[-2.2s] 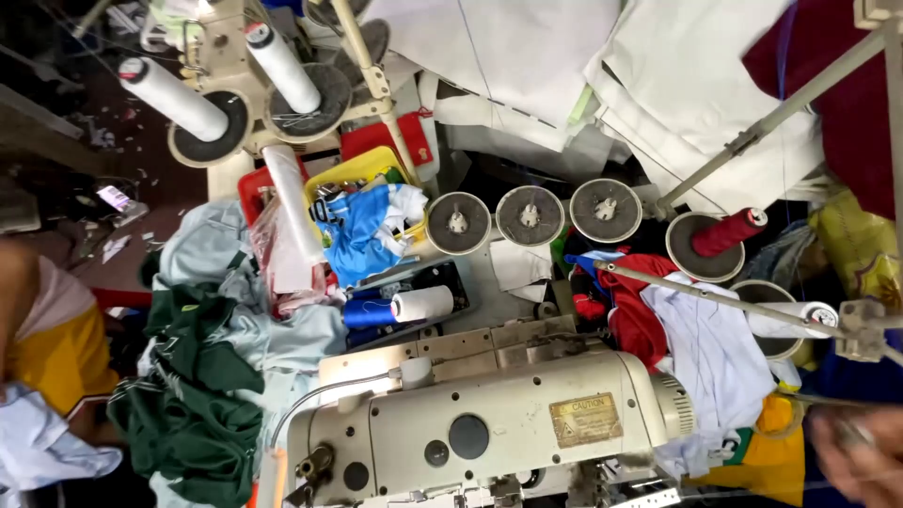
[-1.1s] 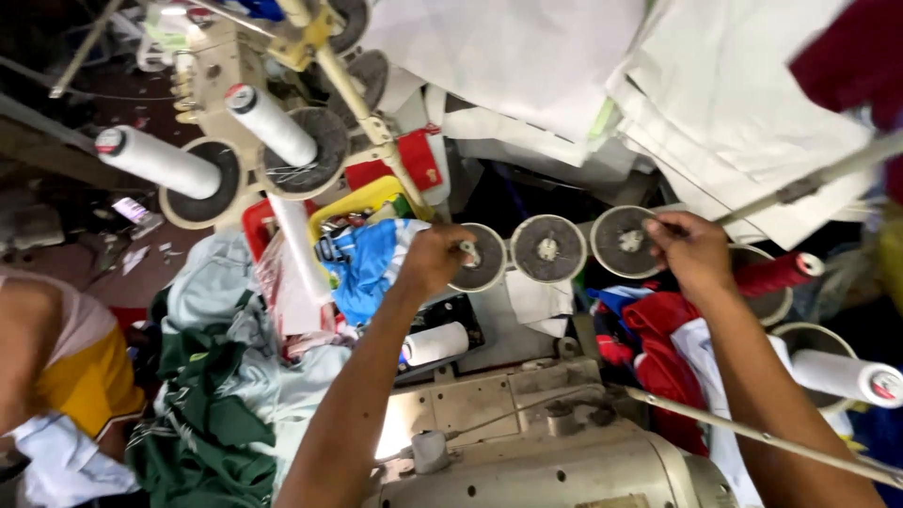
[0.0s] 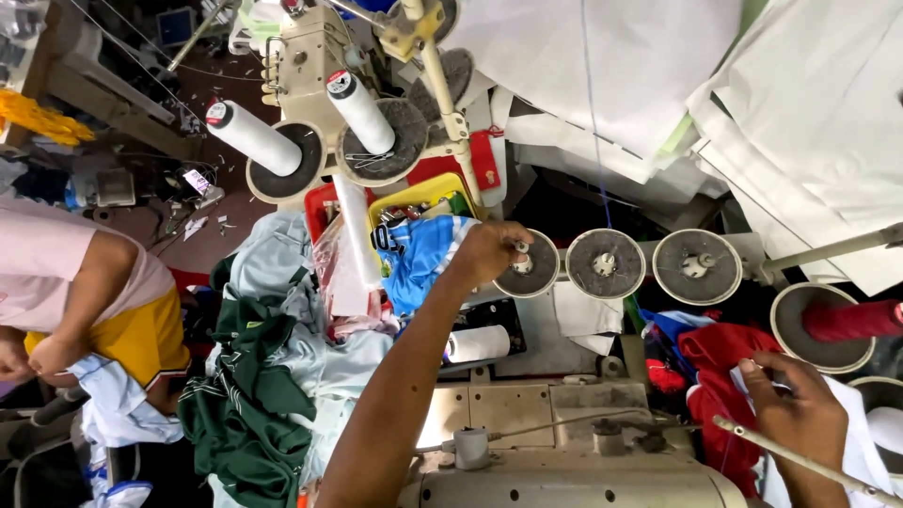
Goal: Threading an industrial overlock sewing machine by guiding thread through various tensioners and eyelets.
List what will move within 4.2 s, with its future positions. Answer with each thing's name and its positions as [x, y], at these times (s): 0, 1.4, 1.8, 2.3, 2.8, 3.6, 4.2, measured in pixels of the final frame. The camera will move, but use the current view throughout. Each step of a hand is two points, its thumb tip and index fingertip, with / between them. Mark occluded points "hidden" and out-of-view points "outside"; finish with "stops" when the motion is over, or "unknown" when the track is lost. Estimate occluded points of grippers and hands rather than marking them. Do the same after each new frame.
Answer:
left hand: [522, 257]/[532, 242] [526, 274]/[510, 270] [504, 236]/[510, 241] [507, 253]/[506, 255] [511, 228]/[512, 224] [462, 284]/[459, 280] outside
right hand: [747, 367]/[753, 359] [725, 377]/[730, 370] [758, 417]/[766, 403] outside/[813, 492] outside [513, 306]/[494, 307] [512, 301]/[500, 290]

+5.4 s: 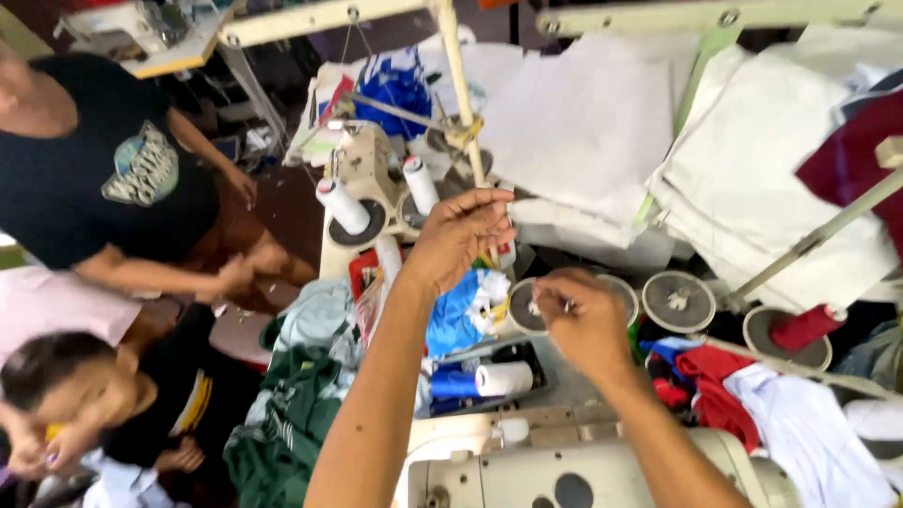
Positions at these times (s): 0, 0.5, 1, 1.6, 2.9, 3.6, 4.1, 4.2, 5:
thin sewing thread strand: hidden [529, 289] [528, 288] [531, 291] [512, 301] [505, 311] [508, 299] [509, 297] [517, 301]
left hand: [506, 205]/[511, 193] [525, 296]/[526, 285] [530, 296]/[532, 291] [537, 308]/[539, 310] [510, 307]/[512, 304] [505, 325]/[508, 318] [501, 298]/[505, 297] [508, 297]/[509, 291] [525, 311]/[521, 307]
right hand: [539, 293]/[533, 287] [536, 291]/[535, 280] [535, 293]/[533, 284] [537, 282]/[534, 277] [520, 307]/[518, 278] [515, 305]/[498, 303] [524, 300]/[512, 302] [523, 299]/[511, 300] [527, 296]/[513, 294]

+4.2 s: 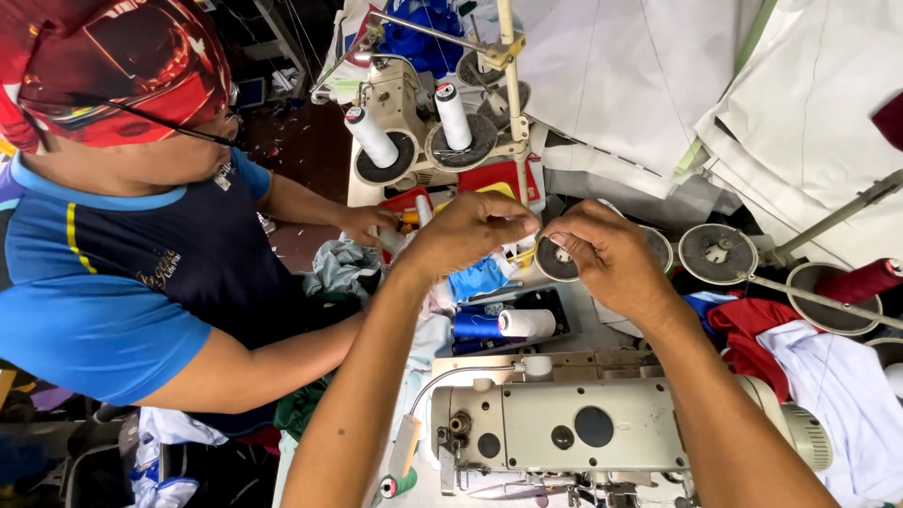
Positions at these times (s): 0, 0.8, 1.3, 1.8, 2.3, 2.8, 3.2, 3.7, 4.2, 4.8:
thin sewing thread strand: [542, 231] [550, 236] [546, 235] [566, 233] [583, 226] [568, 226] [564, 229] [545, 212] [555, 207] [559, 203]
left hand: [542, 230]/[543, 226] [557, 247]/[553, 243] [549, 252]/[546, 249] [553, 224]/[561, 224] [564, 208]/[584, 215] [564, 220]/[560, 215] [549, 225]/[551, 218] [535, 211]/[538, 207] [543, 206]/[544, 205] [546, 207]/[548, 206]
right hand: [557, 233]/[544, 235] [561, 231]/[547, 228] [564, 229]/[547, 217] [558, 246]/[568, 236] [589, 225]/[580, 227] [574, 233]/[568, 235] [567, 230]/[564, 231] [550, 216]/[543, 220] [561, 208]/[557, 208] [566, 203]/[565, 201]

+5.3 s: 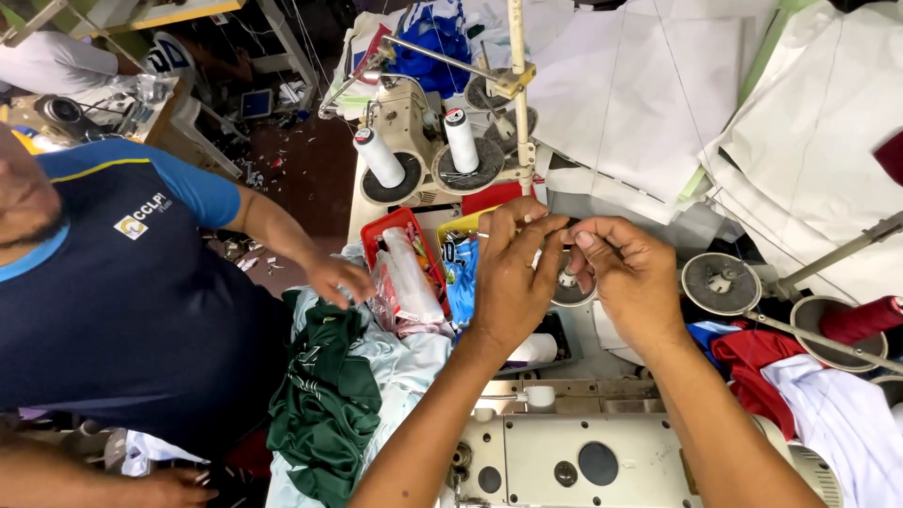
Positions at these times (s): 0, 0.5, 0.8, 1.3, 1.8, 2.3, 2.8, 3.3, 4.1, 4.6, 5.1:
large black-handled scissors: hidden hidden hidden hidden hidden hidden hidden hidden outside [588, 488] [641, 449]
left hand: [557, 233]/[563, 226] [556, 240]/[563, 238] [561, 240]/[566, 239] [559, 241]/[559, 235] [551, 245]/[552, 237] [535, 246]/[537, 237] [532, 255]/[532, 247] [524, 257]/[524, 256] [516, 247]/[516, 248] [521, 255]/[519, 252] [516, 252]/[522, 258]
right hand: [579, 230]/[566, 235] [578, 230]/[567, 234] [577, 232]/[569, 234] [579, 237]/[577, 229] [582, 235]/[578, 230] [580, 236]/[576, 232] [609, 251]/[604, 228] outside outside unknown

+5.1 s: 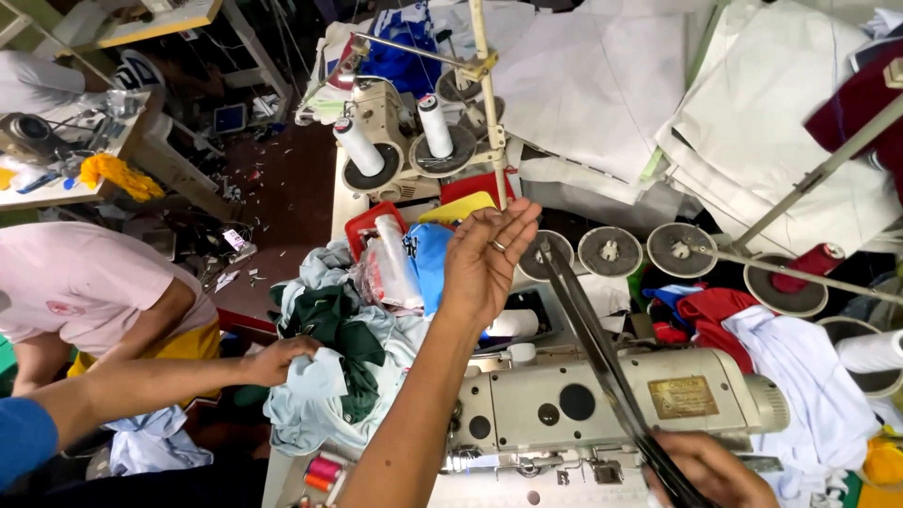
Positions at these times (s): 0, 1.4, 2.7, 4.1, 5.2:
large black-handled scissors: [621, 395] outside [782, 382] stops
left hand: [494, 214]/[500, 218] [458, 229]/[459, 228] [562, 158]/[571, 163] [567, 206]/[565, 205] [526, 172]/[530, 177]
right hand: [690, 482]/[655, 441] outside [783, 481]/[753, 454] [522, 226]/[514, 214] [549, 209]/[535, 213]

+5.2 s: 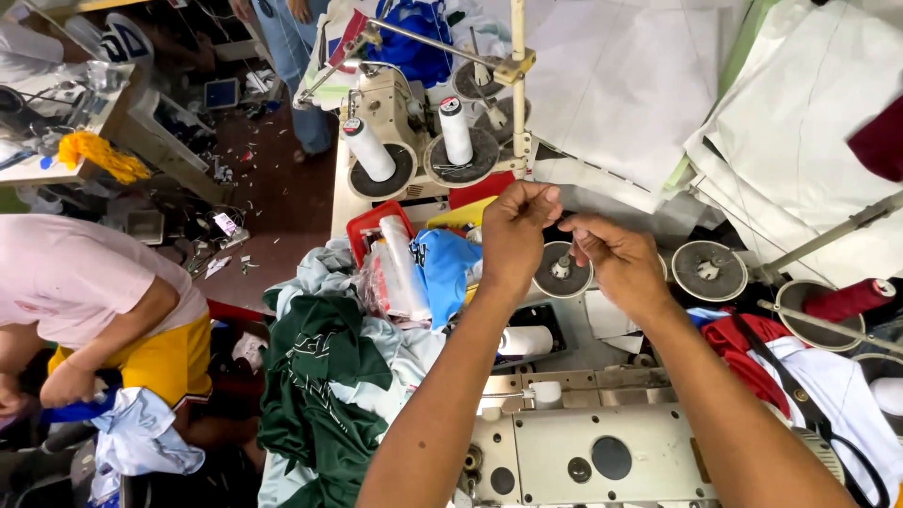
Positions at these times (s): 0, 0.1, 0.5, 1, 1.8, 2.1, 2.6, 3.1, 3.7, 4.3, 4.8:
small green thread spool: [710, 268] [710, 268] [710, 268] [710, 268] [710, 268] [733, 263] [800, 260] [824, 257] [781, 256] [749, 255] [796, 275]
left hand: [553, 188]/[557, 192] [552, 186]/[557, 192] [552, 221]/[537, 187] [548, 390]/[548, 379] [550, 381]/[549, 366] [661, 305]/[656, 301] [764, 263]/[752, 254] [731, 251]/[719, 231] [707, 271]/[713, 262] [610, 299]/[614, 288] [610, 378]/[608, 335]
right hand: [576, 228]/[560, 231] [577, 229]/[560, 232] [630, 314]/[615, 242] outside [701, 275]/[704, 280] [730, 247]/[729, 250] [763, 238]/[765, 243] [765, 233]/[768, 239] [752, 255]/[753, 245] [720, 258]/[732, 249] outside/[876, 499]

